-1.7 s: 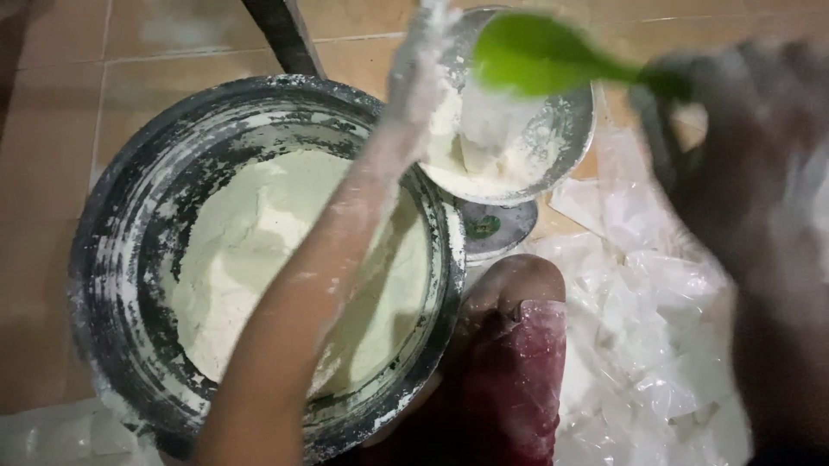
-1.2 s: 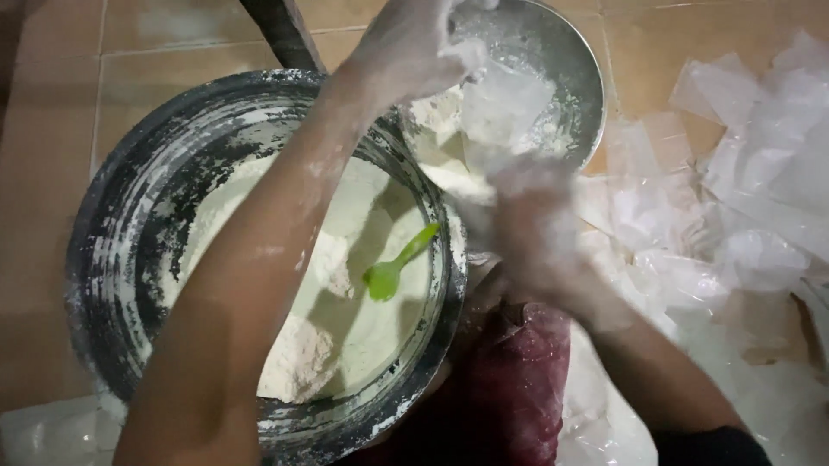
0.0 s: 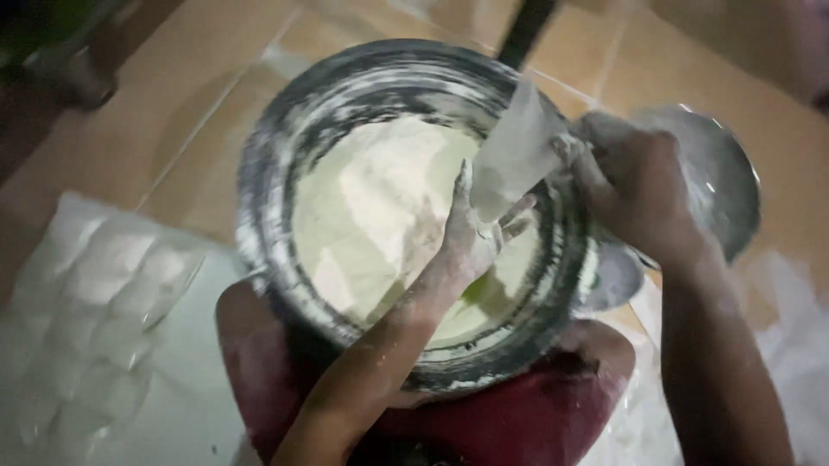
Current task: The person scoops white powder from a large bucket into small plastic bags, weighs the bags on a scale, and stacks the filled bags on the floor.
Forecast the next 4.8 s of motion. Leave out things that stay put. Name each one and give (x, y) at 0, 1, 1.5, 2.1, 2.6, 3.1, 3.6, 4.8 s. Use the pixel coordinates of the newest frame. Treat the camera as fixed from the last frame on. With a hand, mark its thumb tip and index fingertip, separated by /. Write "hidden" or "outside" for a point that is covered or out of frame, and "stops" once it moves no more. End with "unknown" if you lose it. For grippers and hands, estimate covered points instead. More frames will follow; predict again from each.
green plastic scoop: (479, 287) (479, 287) (479, 287) (479, 287) (479, 287) (479, 287) (479, 287) (461, 317)
small clear plastic bag: (512, 158) outside outside hidden hidden hidden hidden hidden
small clear plastic bag: hidden hidden hidden hidden hidden (619, 460) (688, 462) (345, 208)
left hand: (466, 168)/(504, 168) outside outside (159, 425)/(157, 403) (673, 453)/(673, 443) (641, 437)/(641, 432) (692, 449)/(691, 433) (324, 213)/(313, 225)
right hand: (570, 150)/(584, 159) outside outside/(261, 457) (385, 460)/(372, 437) outside outside (699, 447)/(694, 442) (474, 284)/(471, 278)

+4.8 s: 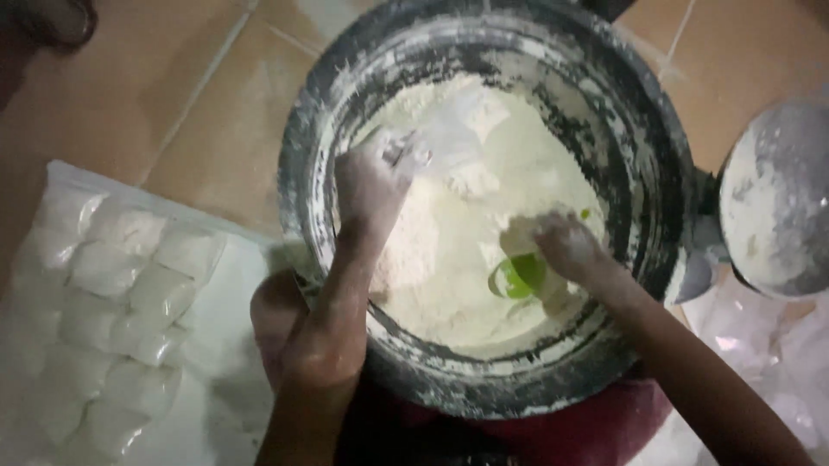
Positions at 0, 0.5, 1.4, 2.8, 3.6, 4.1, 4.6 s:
green plastic scoop: (526, 273) (521, 250) (518, 201) (517, 236) (511, 224) (531, 165) (519, 213)
small clear plastic bag: (447, 140) (405, 130) (422, 139) (473, 191) (474, 214) stops
left hand: (424, 143)/(406, 156) (396, 124)/(378, 129) (402, 118)/(392, 118) (476, 174)/(464, 170) (482, 203)/(483, 200) (470, 197)/(463, 217) (472, 203)/(479, 196)
right hand: (543, 241)/(540, 234) (569, 231)/(581, 236) (558, 222)/(564, 231) (549, 247)/(558, 257) (546, 240)/(560, 245) (491, 213)/(503, 220) (563, 195)/(579, 201)

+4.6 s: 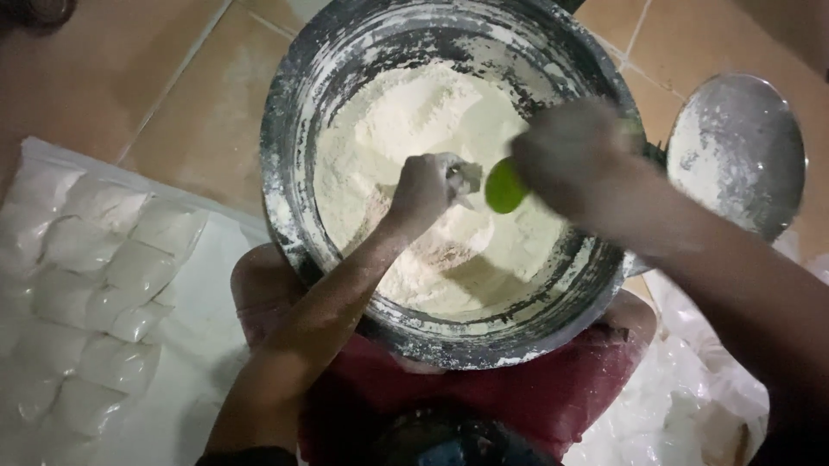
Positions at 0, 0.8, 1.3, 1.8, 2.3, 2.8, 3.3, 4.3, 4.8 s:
green plastic scoop: (508, 185) (509, 231) (490, 195) (480, 140) (490, 231) (482, 228) (482, 228) (492, 219) (471, 231)
small clear plastic bag: (461, 185) (460, 175) (461, 185) (464, 183) (467, 182) (501, 183) outside (754, 165) (754, 165)
left hand: (462, 178)/(468, 172) (448, 166)/(449, 170) (464, 173)/(462, 181) (466, 172)/(464, 185) (463, 174)/(457, 181) (514, 132)/(496, 150) outside (499, 139)/(508, 110) (428, 163)/(434, 146)
right hand: (549, 164)/(565, 168) (515, 243)/(548, 257) (522, 202)/(540, 212) (456, 182)/(459, 162) (508, 213)/(502, 176) (539, 187)/(550, 208) outside (556, 225)/(559, 210) (501, 227)/(505, 215)

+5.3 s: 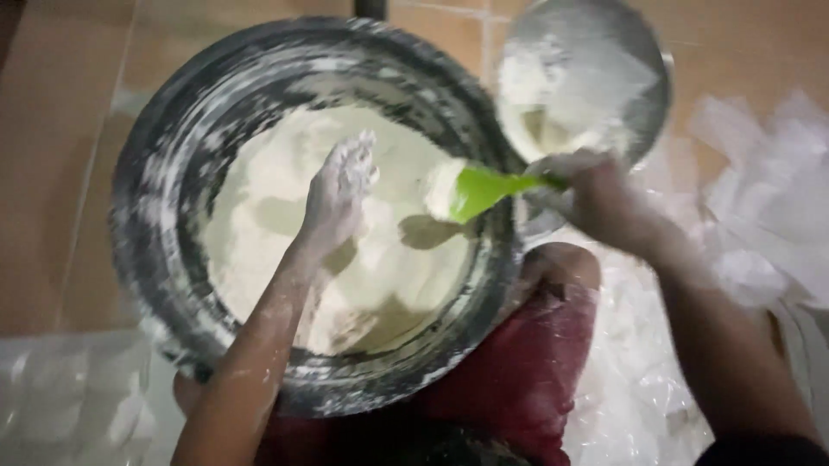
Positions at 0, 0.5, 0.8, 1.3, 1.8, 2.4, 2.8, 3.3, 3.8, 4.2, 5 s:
green plastic scoop: (477, 189) (696, 25) (684, 26) (462, 241) (416, 272) stops
small clear plastic bag: (583, 91) (604, 94) (603, 86) (556, 84) (567, 93) (588, 57) (434, 111) (328, 228) outside outside hidden
left hand: (363, 173)/(365, 139) outside outside (557, 9)/(566, 2) (571, 55)/(583, 49) outside/(582, 11) (389, 154)/(407, 130) (313, 244)/(296, 207) outside outside (290, 406)/(293, 390)
right hand: (540, 197)/(537, 176) (789, 49)/(806, 29) (790, 34)/(804, 33) (540, 239)/(561, 214) (560, 142)/(583, 123) (645, 50)/(662, 61) (475, 99)/(483, 83) (359, 245)/(328, 229) outside outside (513, 392)/(506, 377)

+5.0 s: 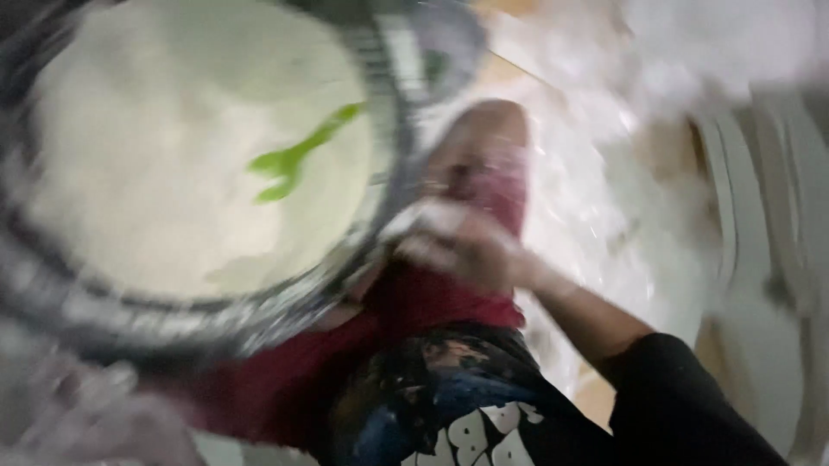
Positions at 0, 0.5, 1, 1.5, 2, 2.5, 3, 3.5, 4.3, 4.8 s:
green plastic scoop: (290, 163) (290, 163) (290, 163) (290, 163) (290, 163) (290, 163) (290, 163) (290, 163) (319, 162) (260, 199)
small clear plastic bag: hidden hidden (546, 171) (585, 190) (585, 160) (289, 39) (113, 75) (118, 89) (84, 68) (90, 71)
left hand: (103, 350)/(107, 330) (572, 157)/(589, 144) (549, 152)/(539, 158) (577, 177)/(572, 178) (585, 165)/(576, 162) (318, 122)/(290, 99) (109, 96)/(91, 91) (97, 117)/(102, 136) (39, 74)/(36, 59) (65, 71)/(67, 59)
right hand: (402, 252)/(393, 239) (554, 190)/(563, 173) (557, 167)/(558, 165) (602, 167)/(595, 166) (613, 117)/(597, 117) (312, 77)/(318, 75) (152, 59)/(183, 56) (175, 86)/(175, 69) (344, 144)/(338, 148) (273, 200)/(270, 188)

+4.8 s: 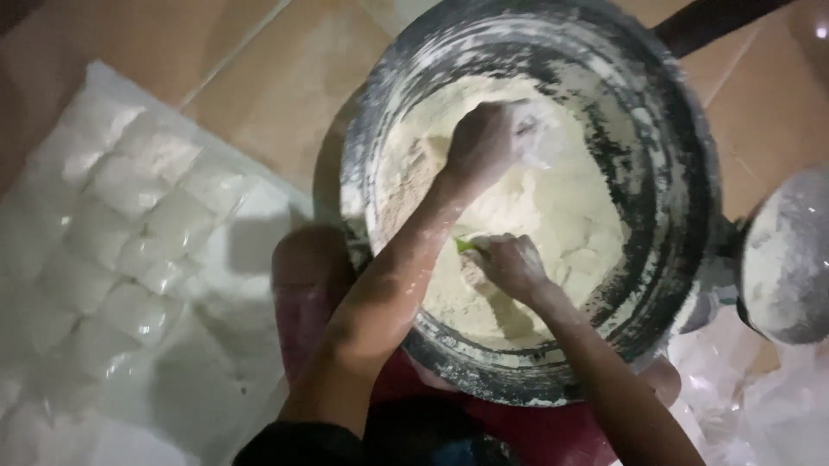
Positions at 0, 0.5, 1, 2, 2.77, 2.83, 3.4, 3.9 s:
green plastic scoop: (466, 245) (598, 217) (563, 200) (538, 249) (591, 231) (601, 217) (548, 240) (505, 258)
small clear plastic bag: (538, 140) (535, 167) (544, 179) (534, 164) (529, 183) (531, 185) (531, 174) (541, 175)
left hand: (534, 132)/(533, 124) (539, 168)/(530, 166) (549, 174)/(533, 179) (537, 163)/(527, 157) (543, 171)/(526, 174) stops
right hand: (481, 258)/(479, 246) (620, 254)/(626, 243) (604, 220)/(606, 225) (577, 265)/(595, 255) (616, 257)/(619, 269) (626, 243)/(624, 251) (572, 182)/(584, 200) (556, 256)/(554, 206)

